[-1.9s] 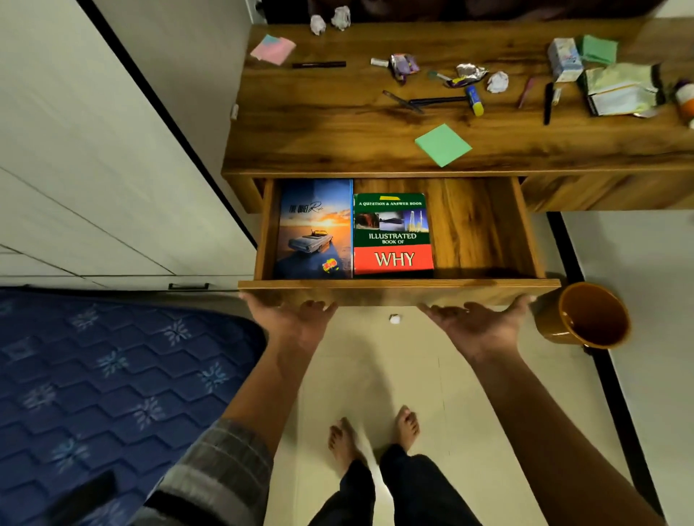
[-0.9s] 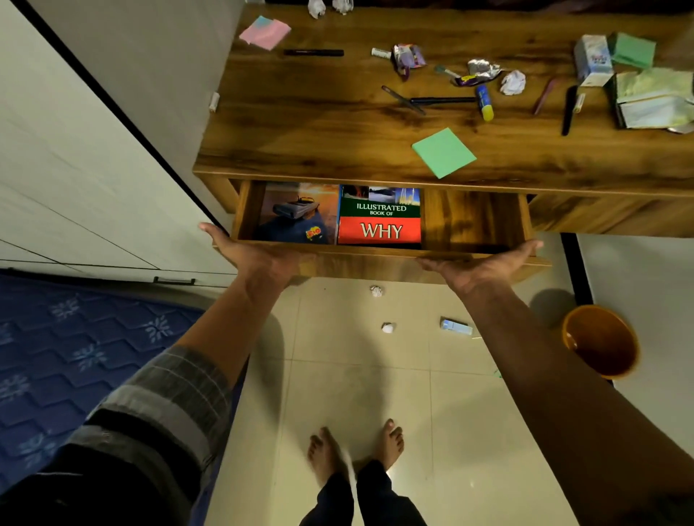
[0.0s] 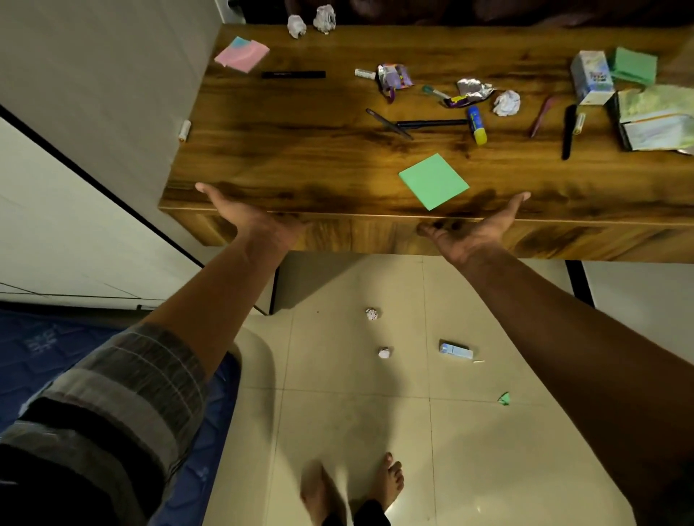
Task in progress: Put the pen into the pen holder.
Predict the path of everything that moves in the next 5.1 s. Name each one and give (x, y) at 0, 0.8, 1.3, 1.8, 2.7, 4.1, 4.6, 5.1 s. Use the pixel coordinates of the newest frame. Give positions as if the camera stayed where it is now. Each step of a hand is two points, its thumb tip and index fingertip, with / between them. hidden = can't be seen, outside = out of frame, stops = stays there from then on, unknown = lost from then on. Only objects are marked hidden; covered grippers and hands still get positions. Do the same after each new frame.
wooden drawer: (358, 233) (384, 231) (384, 231) (384, 231) hidden hidden hidden hidden
black pen: (294, 75) (294, 75) (294, 75) (294, 75) (294, 75) (297, 73) (300, 101) (322, 93)
left hand: (211, 169)/(257, 180) (189, 134)/(254, 149) (185, 188)/(280, 195) (203, 144)/(291, 153) (261, 73)/(294, 91) (294, 68)/(295, 73) (299, 105)/(300, 105) (327, 94)/(325, 95)
right hand: (518, 184)/(467, 206) (567, 126)/(489, 168) outside/(554, 171) (563, 80)/(484, 116) (421, 46)/(411, 57) (357, 65)/(355, 66) (383, 72)/(385, 74) (382, 130)/(391, 120)

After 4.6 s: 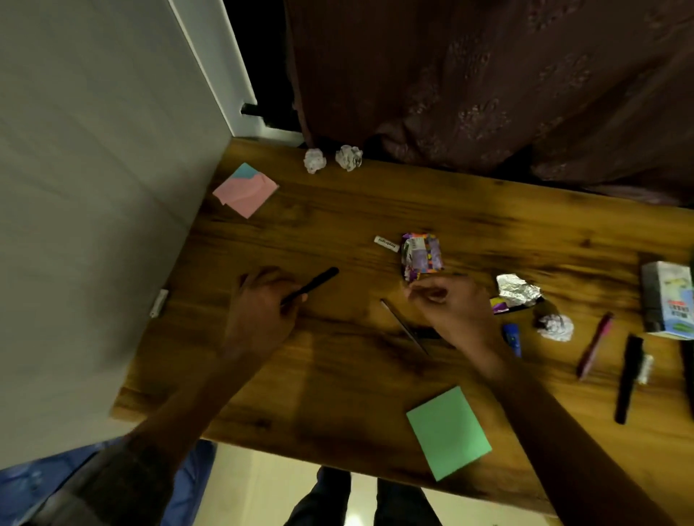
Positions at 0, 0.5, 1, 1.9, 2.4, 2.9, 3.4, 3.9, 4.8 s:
black pen: (301, 291) (323, 329) (315, 320) (674, 523) outside outside outside outside outside
thin grey pen: (404, 326) (398, 327) (400, 332) outside outside outside outside outside hidden
left hand: (299, 298)/(301, 292) (330, 334)/(328, 329) (311, 333)/(307, 325) outside/(660, 521) outside outside outside outside outside
right hand: (407, 291)/(410, 288) (398, 336)/(410, 323) (392, 329)/(395, 307) outside outside outside outside outside outside

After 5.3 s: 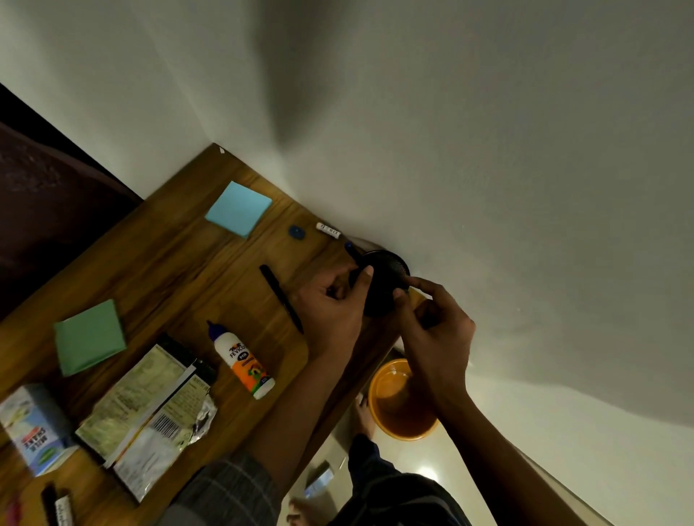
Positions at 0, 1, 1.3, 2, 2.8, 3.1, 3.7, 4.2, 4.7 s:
pink pen: outside outside outside outside outside outside (26, 517) (248, 326) (315, 265)
dark blue capped pen: (50, 505) (50, 505) (50, 505) (50, 505) outside outside (158, 434) (397, 269) (391, 258)
left hand: (369, 268)/(362, 266) (224, 340)/(212, 328) (17, 517)/(7, 502) outside outside outside outside (230, 409)/(234, 387) (319, 302)/(325, 279)
right hand: (404, 293)/(411, 277) (285, 325)/(286, 301) (110, 428)/(103, 397) outside outside outside outside/(118, 497) (385, 311)/(392, 304) (389, 277)/(394, 265)

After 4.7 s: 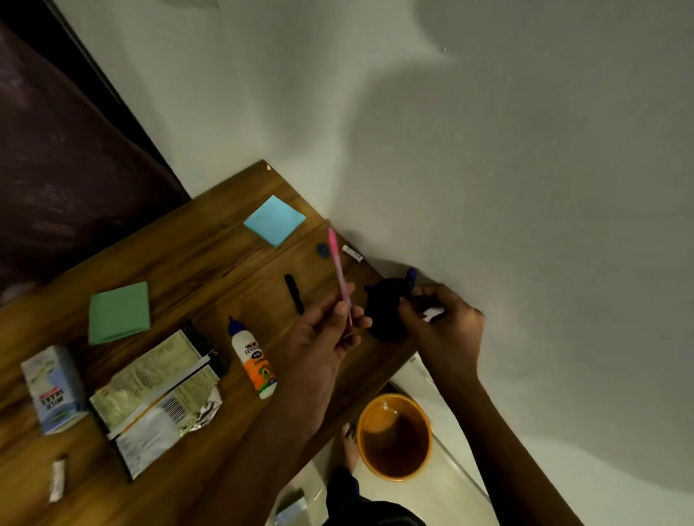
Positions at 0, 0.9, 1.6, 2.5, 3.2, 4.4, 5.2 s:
pink pen: (342, 280) (353, 284) (403, 282) hidden hidden hidden hidden
left hand: (343, 312)/(351, 293) (367, 299)/(363, 291) (387, 318)/(363, 276) (304, 340)/(282, 317) outside outside outside
right hand: (406, 302)/(412, 292) (407, 307)/(411, 296) (399, 287)/(404, 278) (362, 305)/(372, 284) (89, 521)/(92, 480) outside outside

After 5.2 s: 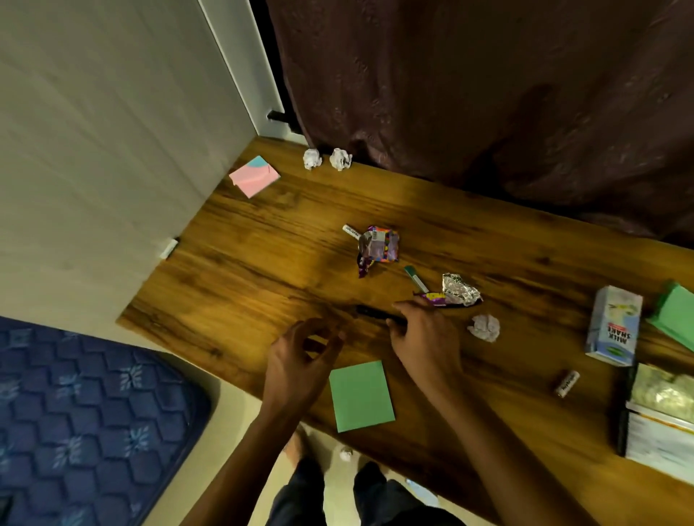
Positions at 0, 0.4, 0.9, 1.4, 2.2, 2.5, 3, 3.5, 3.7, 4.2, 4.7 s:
dark blue capped pen: (388, 317) (380, 314) (405, 338) (399, 415) outside outside outside outside hidden outside outside
left hand: (340, 335)/(333, 324) (325, 337)/(322, 325) (320, 350)/(321, 339) (178, 354)/(193, 351) (436, 438)/(442, 431) (590, 480)/(590, 475) outside outside outside outside outside
right hand: (389, 316)/(395, 298) (379, 315)/(380, 307) (392, 335)/(397, 323) (386, 428)/(397, 418) outside outside outside outside unknown

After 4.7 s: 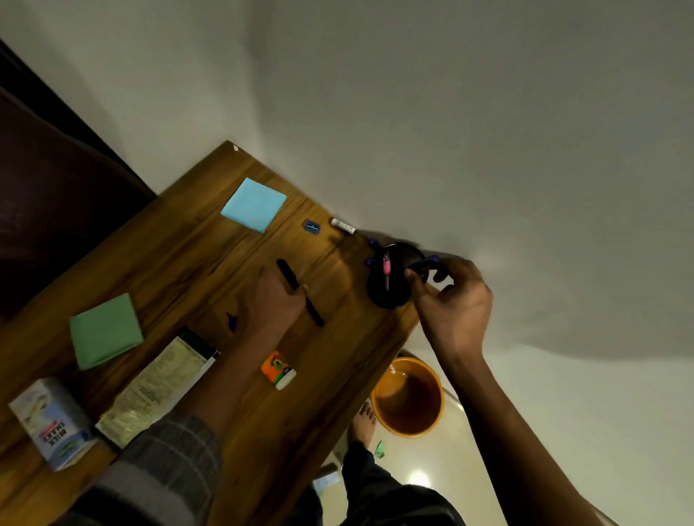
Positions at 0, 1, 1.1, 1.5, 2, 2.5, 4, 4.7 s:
black pen: (300, 292) (369, 325) (367, 320) (426, 256) (413, 272) hidden hidden hidden
empty foil snack packet: (158, 390) (158, 390) (158, 390) (158, 390) (158, 390) (158, 390) outside outside
left hand: (307, 284)/(287, 292) (369, 331)/(362, 318) (369, 324)/(362, 310) (352, 325)/(344, 301) (246, 380)/(245, 368) (195, 405)/(196, 396) outside outside
right hand: (413, 270)/(428, 261) (375, 296)/(390, 259) (379, 294)/(394, 250) (440, 248)/(461, 215) (401, 273)/(409, 252) (375, 264)/(419, 225) (194, 470)/(218, 455) (138, 472)/(150, 453)

